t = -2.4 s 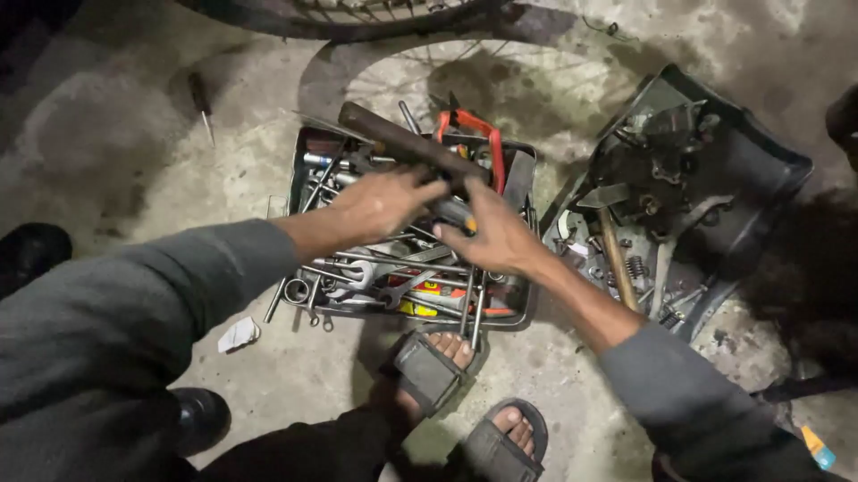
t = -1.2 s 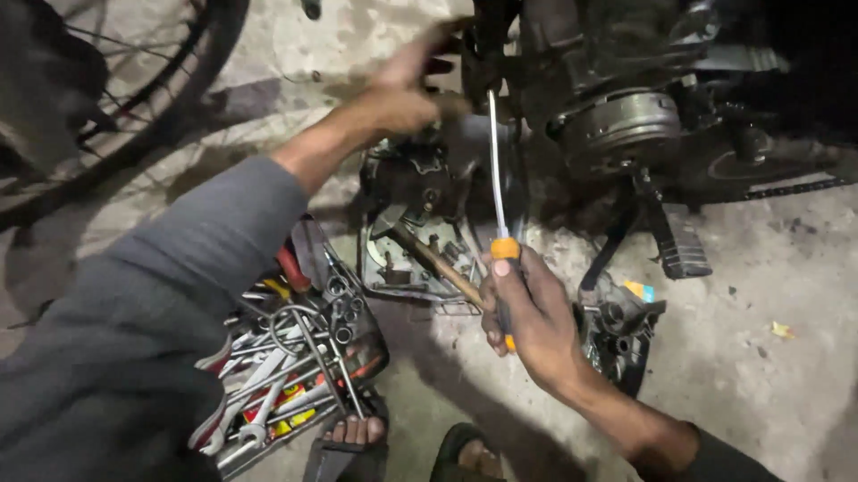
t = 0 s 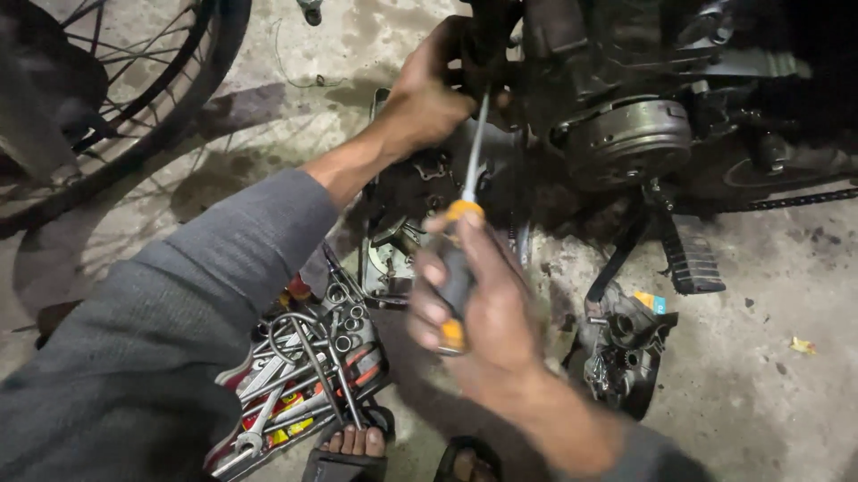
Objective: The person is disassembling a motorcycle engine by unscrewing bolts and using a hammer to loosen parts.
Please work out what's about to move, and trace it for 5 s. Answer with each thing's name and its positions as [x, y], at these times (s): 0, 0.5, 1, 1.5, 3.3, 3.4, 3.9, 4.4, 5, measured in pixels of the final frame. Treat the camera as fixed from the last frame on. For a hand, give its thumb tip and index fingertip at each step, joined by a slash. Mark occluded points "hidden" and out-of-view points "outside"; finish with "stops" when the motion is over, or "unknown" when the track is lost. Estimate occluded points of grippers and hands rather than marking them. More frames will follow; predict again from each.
orange and grey screwdriver: [465, 217] [442, 215] [479, 224] [478, 225] [481, 232] [477, 232] [496, 231] [489, 224] [560, 208]
wooden-handled hammer: [432, 267] [432, 267] [432, 267] [434, 270] [557, 434] [580, 437] [552, 385] [450, 325] [450, 325]
left hand: [502, 104]/[490, 35] [482, 100]/[472, 33] [462, 84]/[460, 57] [477, 116]/[489, 139] [471, 122]/[484, 142] [474, 120]/[486, 145] [477, 111]/[492, 138] [483, 109]/[495, 131] [449, 142]/[440, 70]
right hand: [466, 223]/[433, 232] [445, 217]/[412, 222] [497, 212]/[450, 227] [411, 247]/[420, 247] [518, 443]/[531, 417] [540, 401]/[545, 425] [512, 380]/[515, 356] [538, 247]/[461, 281] [576, 245]/[551, 240]

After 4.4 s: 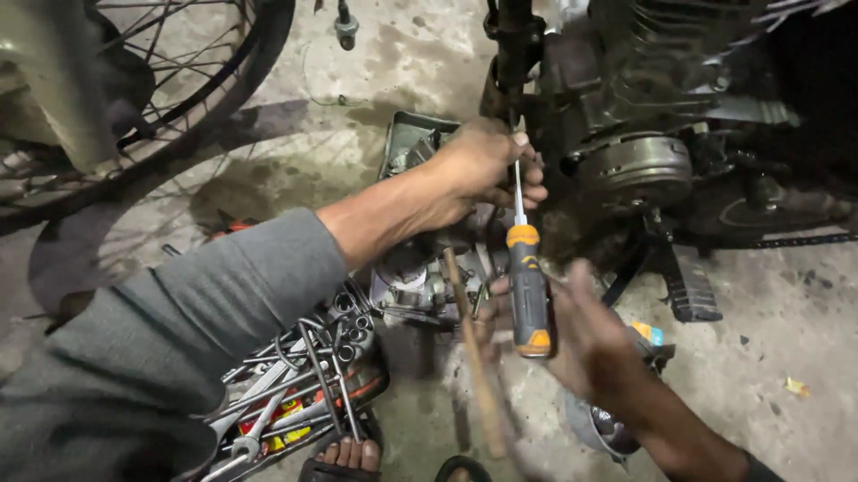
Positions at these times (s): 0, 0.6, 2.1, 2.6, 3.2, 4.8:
orange and grey screwdriver: [523, 238] [589, 229] [439, 267] [463, 207] [460, 207] [471, 234]
left hand: [525, 132]/[534, 153] [482, 161]/[478, 96] [537, 120]/[521, 90] [479, 110]/[484, 109] [528, 105]/[515, 63] [470, 117]/[479, 103]
right hand: [571, 262]/[492, 291] [611, 261]/[585, 256] [433, 274]/[442, 262] [493, 205]/[478, 201] [483, 198]/[476, 198] [472, 187]/[483, 177]

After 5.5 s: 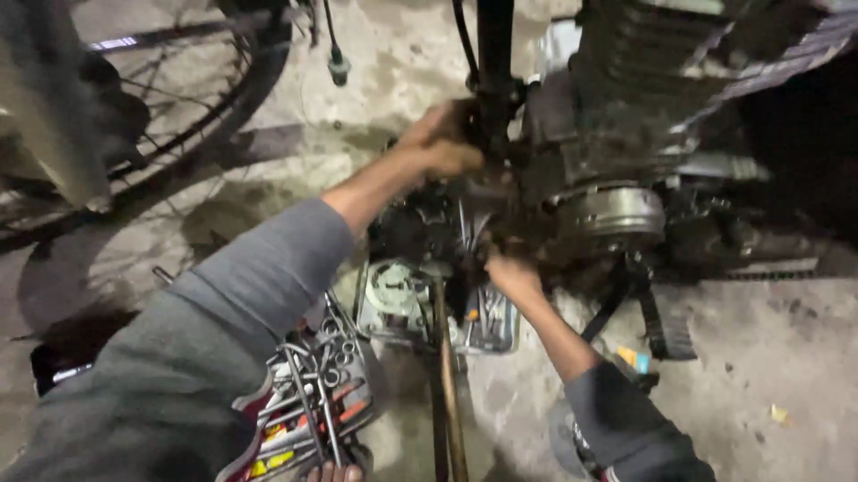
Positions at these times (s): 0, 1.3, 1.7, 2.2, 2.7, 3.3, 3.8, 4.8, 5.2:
orange and grey screwdriver: [469, 264] [515, 298] [515, 265] [504, 237] [500, 232] [501, 238] [519, 243] [515, 257] [503, 252]
left hand: [469, 162]/[475, 116] [478, 186]/[468, 110] [485, 180]/[487, 111] [486, 172]/[482, 100] [479, 170]/[484, 106] [482, 173]/[489, 107] [489, 174]/[493, 108] [491, 183]/[488, 118] [473, 181]/[472, 110]
right hand: [487, 252]/[494, 249] [515, 331]/[515, 306] [527, 283]/[499, 277] [514, 228]/[479, 243] [486, 245]/[486, 254] [452, 326]/[455, 322] [469, 311]/[488, 291] [446, 322]/[470, 314] [556, 175]/[544, 188]

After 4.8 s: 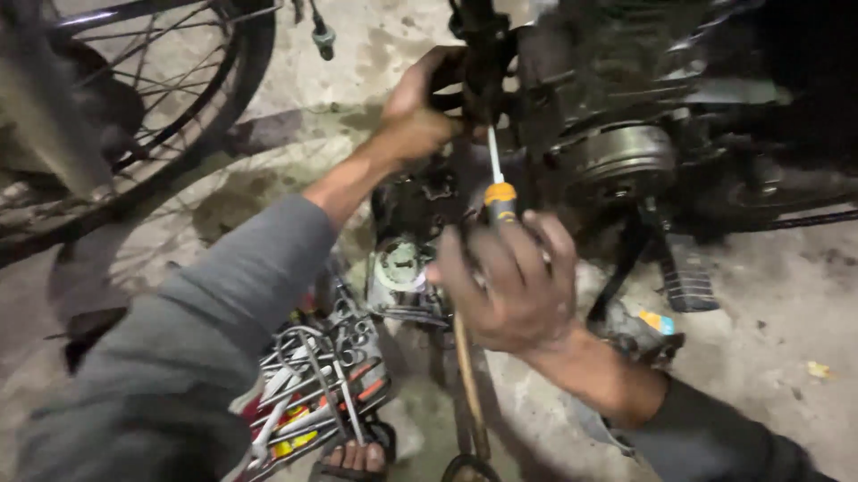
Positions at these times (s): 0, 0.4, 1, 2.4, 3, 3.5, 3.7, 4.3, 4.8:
orange and grey screwdriver: [500, 195] [484, 191] [484, 191] [481, 113] [471, 124] stops
left hand: [480, 128]/[471, 55] [461, 129]/[453, 49] [468, 127]/[464, 54] [453, 141]/[464, 82] [444, 140]/[449, 70] [441, 146]/[437, 72] [411, 82]/[443, 51] outside [454, 67]/[451, 78]
right hand: [435, 275]/[459, 265] [544, 104]/[534, 124] [420, 301]/[430, 290] [469, 161]/[469, 164] [476, 183]/[469, 180] [481, 183]/[477, 185] [500, 163]/[479, 162] [483, 135]/[463, 151] [506, 123]/[488, 140]

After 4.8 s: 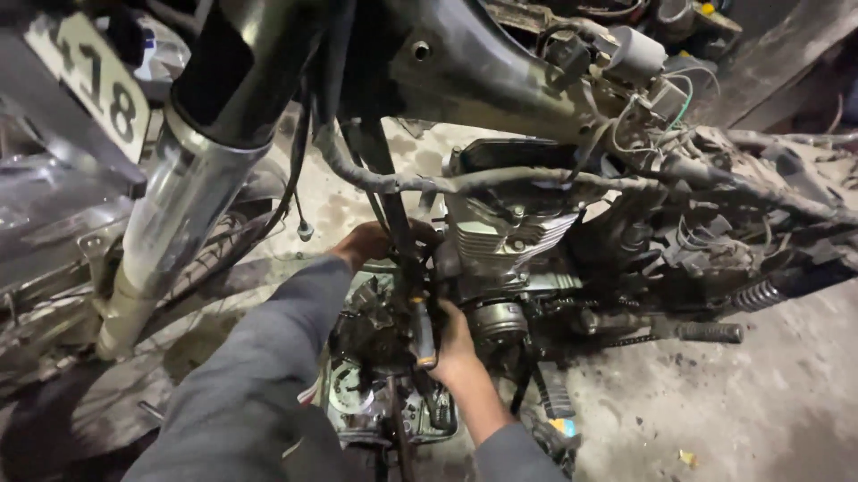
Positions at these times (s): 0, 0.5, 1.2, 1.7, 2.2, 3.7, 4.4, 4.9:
left hand: [400, 235]/[397, 243] [415, 246]/[430, 234] [396, 289]/[399, 277] [408, 282]/[408, 278] [420, 274]/[410, 289] [398, 281]/[397, 292] [392, 284]/[394, 294] [425, 267]/[427, 273]
right hand: [436, 300]/[424, 310] [416, 290]/[401, 296] [405, 294]/[392, 295] [404, 290]/[392, 297] [409, 293]/[396, 302] [416, 341]/[414, 330] [403, 304]/[400, 300] [401, 343]/[406, 329]

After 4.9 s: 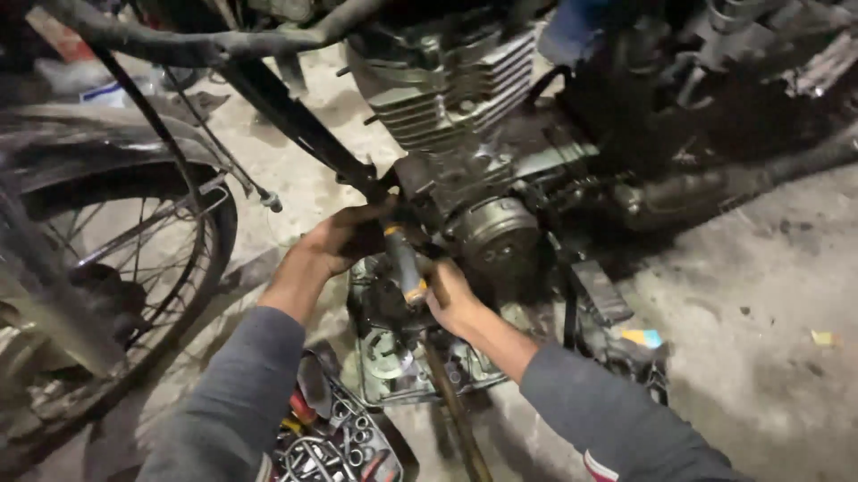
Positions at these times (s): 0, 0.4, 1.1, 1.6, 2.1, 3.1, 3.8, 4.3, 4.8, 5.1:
wooden-handled hammer: [448, 395] [448, 395] [448, 395] [448, 395] [463, 429] [415, 337] [439, 330] [442, 360] stops
left hand: [395, 201]/[405, 209] [414, 201]/[409, 220] [406, 227]/[408, 217] [405, 223]/[403, 217] [395, 200]/[398, 199] [376, 177]/[378, 175] [361, 194]/[393, 189] [342, 220]/[394, 196] [402, 237]/[387, 193] [384, 242]/[367, 170]
right hand: [421, 293]/[423, 277] [412, 251]/[421, 254] [408, 262]/[415, 256] [419, 285]/[422, 269] [434, 374]/[442, 362] [401, 330]/[414, 323] [443, 325]/[447, 326] [433, 277]/[442, 280] [427, 222]/[407, 233] [412, 191]/[378, 218]

